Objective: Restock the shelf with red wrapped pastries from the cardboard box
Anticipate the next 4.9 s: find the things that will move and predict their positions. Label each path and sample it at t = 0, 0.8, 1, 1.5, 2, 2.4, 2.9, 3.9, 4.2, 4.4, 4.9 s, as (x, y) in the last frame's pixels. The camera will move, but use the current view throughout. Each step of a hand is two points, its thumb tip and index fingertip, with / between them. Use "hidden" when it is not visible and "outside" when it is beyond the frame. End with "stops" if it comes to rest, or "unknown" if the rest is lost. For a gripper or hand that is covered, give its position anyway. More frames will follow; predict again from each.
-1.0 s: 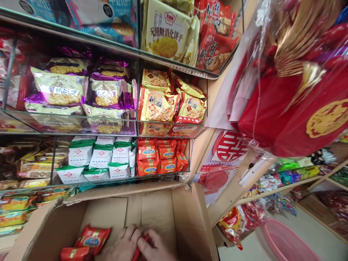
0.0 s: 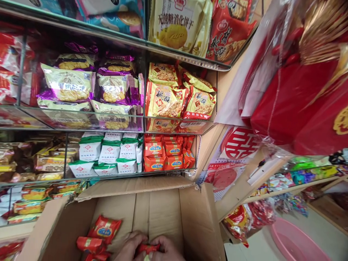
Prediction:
red wrapped pastry: (147, 249) (158, 220) (157, 224) (158, 226) (152, 224) (155, 237) (155, 229) (164, 156) (159, 146) hidden hidden
left hand: (143, 251)/(148, 240) (153, 218)/(151, 208) (155, 219)/(155, 216) (151, 223)/(151, 216) (150, 227)/(153, 214) (151, 233)/(158, 215) (152, 227)/(155, 218) (147, 210)/(146, 209) (149, 239)/(149, 239) unknown
right hand: (147, 257)/(151, 247) (172, 204)/(170, 218) (171, 207)/(170, 222) (172, 208)/(171, 224) (149, 251)/(147, 241) (168, 218)/(165, 225) (162, 222)/(162, 218) (166, 168)/(163, 161) (159, 143)/(156, 138) (160, 140)/(158, 136) (158, 140)/(157, 137)

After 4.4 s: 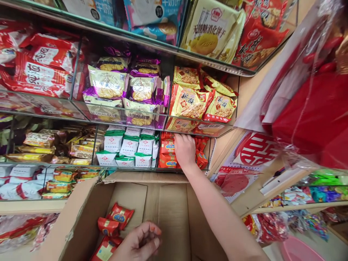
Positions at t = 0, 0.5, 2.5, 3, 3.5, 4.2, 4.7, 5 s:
red wrapped pastry: (120, 216) (120, 216) hidden (148, 207) (157, 201) (158, 210) (181, 139) (174, 136)
right hand: (176, 138)/(173, 134) (174, 138)/(172, 135) (161, 198)/(158, 191) (152, 213)/(154, 201) (166, 203)/(170, 203) (175, 214)/(164, 205) (189, 147)/(186, 148) (181, 143)/(178, 140)

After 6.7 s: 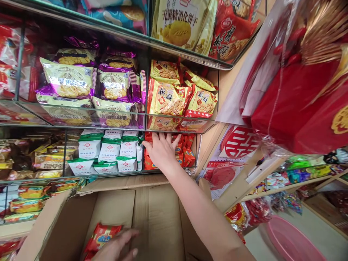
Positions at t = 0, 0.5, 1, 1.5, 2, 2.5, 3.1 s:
red wrapped pastry: (103, 237) (112, 244) (120, 229) (139, 217) (147, 223) (173, 213) (162, 193)
right hand: (143, 141)/(152, 133) outside/(120, 235) (124, 225)/(127, 220) (150, 203)/(149, 197) (156, 210)/(156, 211) (180, 203)/(177, 195) (168, 201)/(162, 191)

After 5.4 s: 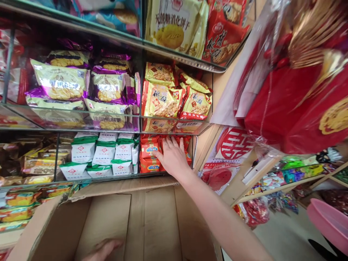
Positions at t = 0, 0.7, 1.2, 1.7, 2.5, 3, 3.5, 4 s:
red wrapped pastry: hidden hidden (135, 247) (147, 228) (186, 175) (187, 149) (187, 142) (189, 143)
red wrapped pastry: hidden hidden (117, 231) outside (123, 260) outside outside outside
right hand: (153, 150)/(163, 138) (144, 226)/(139, 219) (139, 242)/(138, 232) (158, 215)/(158, 220) (189, 183)/(192, 172) (189, 156)/(192, 152) (189, 148)/(190, 147) (191, 148)/(192, 141)

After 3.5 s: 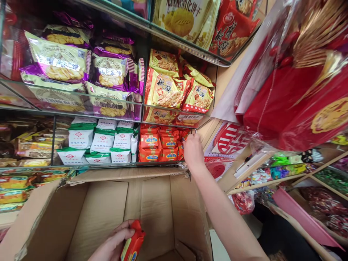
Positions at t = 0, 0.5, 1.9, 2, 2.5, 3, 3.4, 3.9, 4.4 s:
red wrapped pastry: (185, 136) (188, 136) (184, 141) (183, 143) (186, 142) stops
red wrapped pastry: (133, 244) (133, 245) (139, 239) (139, 236) (147, 209) (145, 211) (147, 210) (145, 204) (182, 155)
left hand: (135, 229)/(138, 223) (137, 231)/(139, 228) (139, 234)/(139, 221) (139, 230)/(138, 217) (143, 210)/(137, 193) (131, 208)/(136, 191) (143, 222)/(137, 189) (143, 208)/(133, 211) (145, 215)/(142, 218)
right hand: (187, 142)/(188, 141) (189, 141)/(190, 134) (184, 145)/(190, 139) (182, 152)/(186, 143) (157, 195)/(155, 198) (155, 220)/(153, 207) (154, 218)/(161, 192) (138, 243)/(147, 213) (184, 170)/(177, 165)

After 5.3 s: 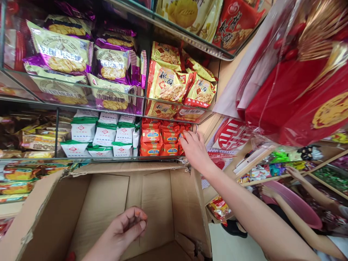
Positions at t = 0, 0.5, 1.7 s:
left hand: (148, 220)/(146, 223) (153, 227)/(150, 230) (148, 240)/(146, 242)
right hand: (185, 143)/(180, 139) (187, 148)/(180, 137) (174, 160)/(180, 144)

